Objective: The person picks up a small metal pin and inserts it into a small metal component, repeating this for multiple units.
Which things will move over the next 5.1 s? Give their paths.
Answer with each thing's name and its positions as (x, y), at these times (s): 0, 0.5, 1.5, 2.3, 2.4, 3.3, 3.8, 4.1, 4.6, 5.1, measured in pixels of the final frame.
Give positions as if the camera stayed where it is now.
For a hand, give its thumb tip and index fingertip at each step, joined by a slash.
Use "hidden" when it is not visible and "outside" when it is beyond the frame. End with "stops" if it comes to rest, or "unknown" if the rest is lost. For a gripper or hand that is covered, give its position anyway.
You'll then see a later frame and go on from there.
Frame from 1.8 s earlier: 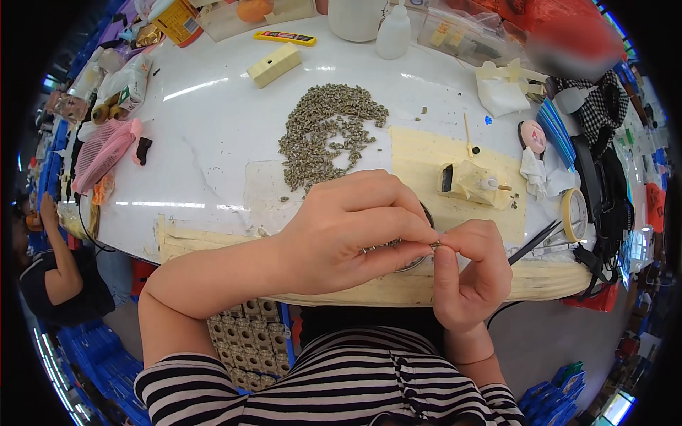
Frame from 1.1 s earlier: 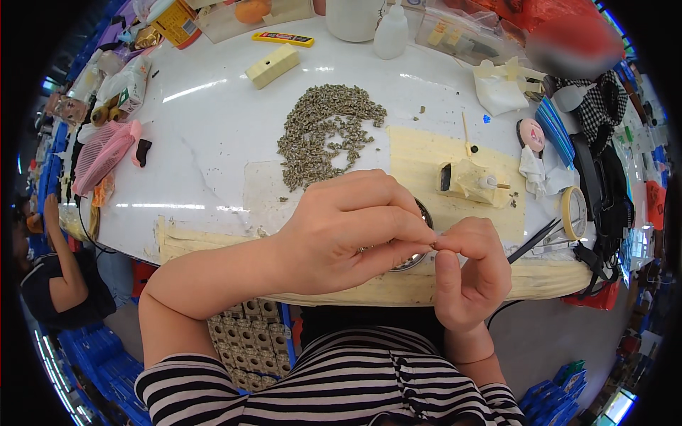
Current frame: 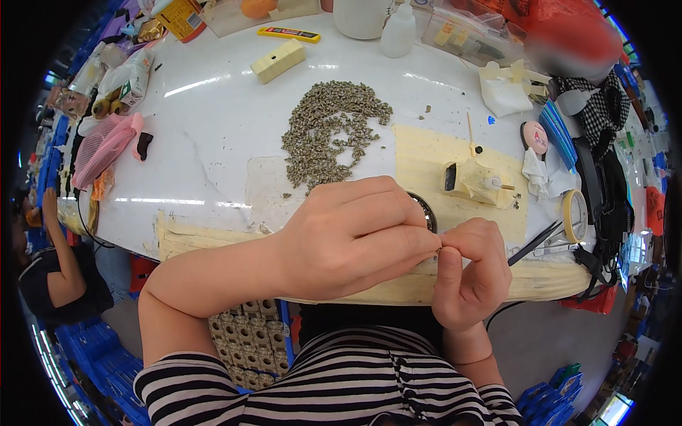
small metal component: (439, 250) (441, 252) (439, 248) (438, 248) (438, 248) (438, 251) (438, 239) (434, 238) (429, 230) (435, 240)
left hand: (415, 253)/(428, 239) (421, 257)/(433, 242) (418, 247)/(432, 239) (418, 249)/(430, 239) (418, 249)/(430, 239) (417, 251)/(428, 244) (415, 239)/(429, 228) (412, 239)/(428, 229) (408, 229)/(424, 221) (408, 239)/(428, 231)

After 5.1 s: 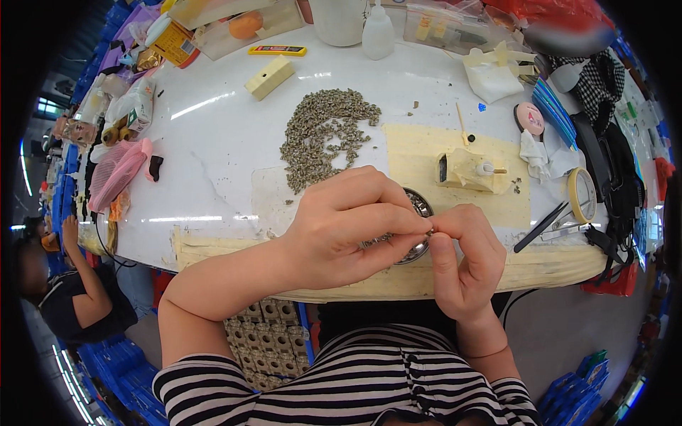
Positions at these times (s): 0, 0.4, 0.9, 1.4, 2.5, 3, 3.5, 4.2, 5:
small metal component: (430, 231) (431, 232) (430, 231) (421, 215) (426, 224) (426, 224) (425, 225) (423, 222) (427, 230)
needle tool with short tan handle: (500, 171) (500, 171) (500, 171) (500, 171) (473, 228) (469, 230) (486, 230) (497, 173) (497, 173)
left hand: (405, 233)/(421, 223) (404, 233)/(421, 224) (406, 232)/(420, 223) (401, 217)/(412, 209) (403, 226)/(415, 217) unknown
right hand: (424, 232)/(427, 230) (426, 231)/(433, 233) (425, 232)/(431, 229) (514, 179)/(523, 163) (474, 227)/(479, 216) (467, 230)/(471, 218) (494, 228)/(494, 217) (490, 201)/(499, 185) (428, 227)/(436, 223)

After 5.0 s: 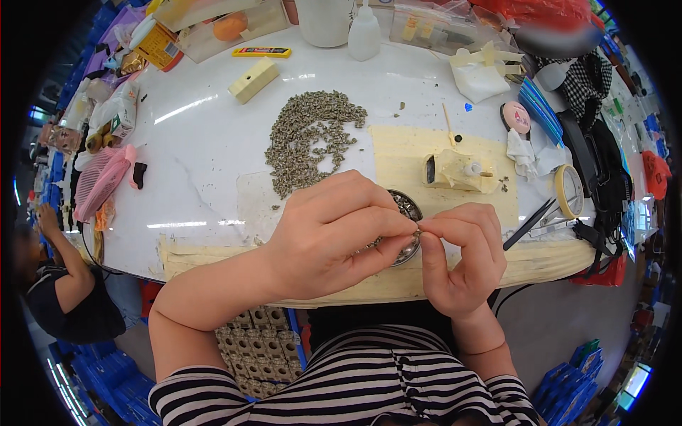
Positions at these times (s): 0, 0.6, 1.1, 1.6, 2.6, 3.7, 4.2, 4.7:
right hand: (418, 229)/(426, 225) (419, 231)/(424, 218) (417, 238)/(423, 224) (413, 242)/(427, 234) (409, 240)/(427, 233) (417, 233)/(421, 232) (421, 233)/(425, 224) (414, 240)/(427, 233)

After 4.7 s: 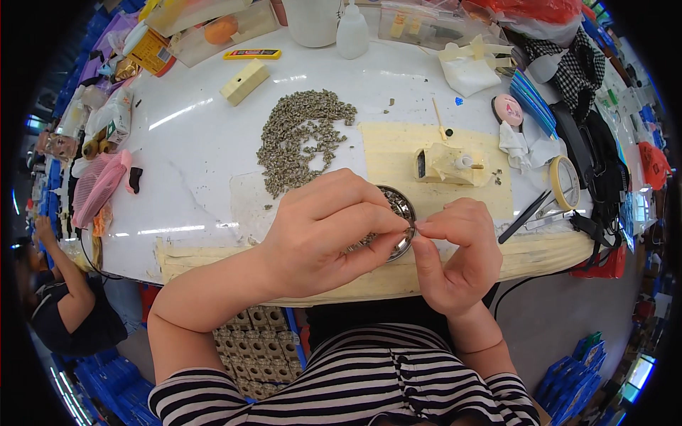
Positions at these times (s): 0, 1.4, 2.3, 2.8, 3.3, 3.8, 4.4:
small metal component: (411, 230) (400, 210) (402, 209) (398, 209) (408, 233) (398, 239) (394, 211)
needle tool with short tan handle: (477, 166) (456, 217) (451, 214) (502, 172) (480, 161) stops
left hand: (386, 232)/(399, 223) (379, 214)/(387, 204) (379, 217)/(388, 205) (376, 215)/(387, 204) (375, 234)/(399, 229) (376, 240)/(397, 231) (370, 217)/(384, 205)
right hand: (406, 235)/(418, 227) (451, 216)/(463, 203) (444, 214)/(456, 205) (503, 173)/(508, 175) (419, 234)/(430, 218) (397, 241)/(407, 234) (401, 243)/(405, 211)

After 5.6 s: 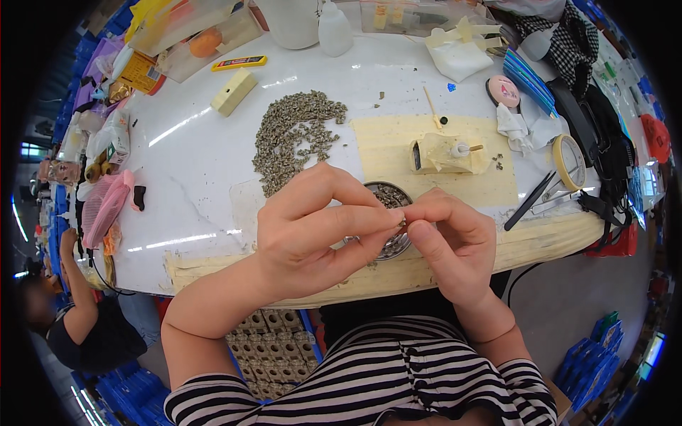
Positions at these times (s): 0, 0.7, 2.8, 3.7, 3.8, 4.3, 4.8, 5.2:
small metal component: (403, 223) (405, 228) (399, 206) (397, 203) (397, 205) (403, 212) (401, 206) (398, 205)
left hand: (376, 223)/(392, 214) (376, 226)/(395, 219) (376, 212)/(386, 201) (373, 212)/(386, 198) (373, 214)/(386, 200) (377, 218)/(394, 207) (376, 215)/(388, 201) (375, 215)/(387, 201)
right hand: (404, 234)/(397, 212) (401, 239)/(398, 211) (410, 231)/(402, 203) (409, 231)/(402, 197) (408, 230)/(401, 196) (407, 228)/(393, 208) (414, 224)/(405, 202) (408, 227)/(401, 197)

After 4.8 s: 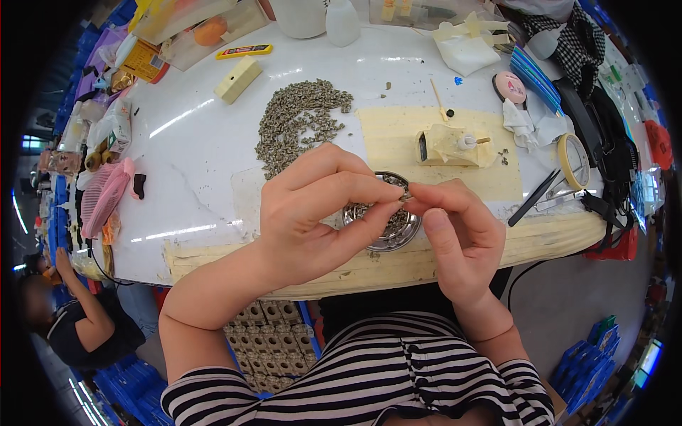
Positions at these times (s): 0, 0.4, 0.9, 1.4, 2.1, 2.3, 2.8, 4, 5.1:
right hand: (419, 215)/(411, 193) (413, 218)/(407, 187) (417, 215)/(411, 189) (411, 217)/(406, 189) (409, 224)/(408, 191) (406, 224)/(405, 193) (409, 228)/(408, 195) (407, 225)/(406, 190) (414, 228)/(413, 191)

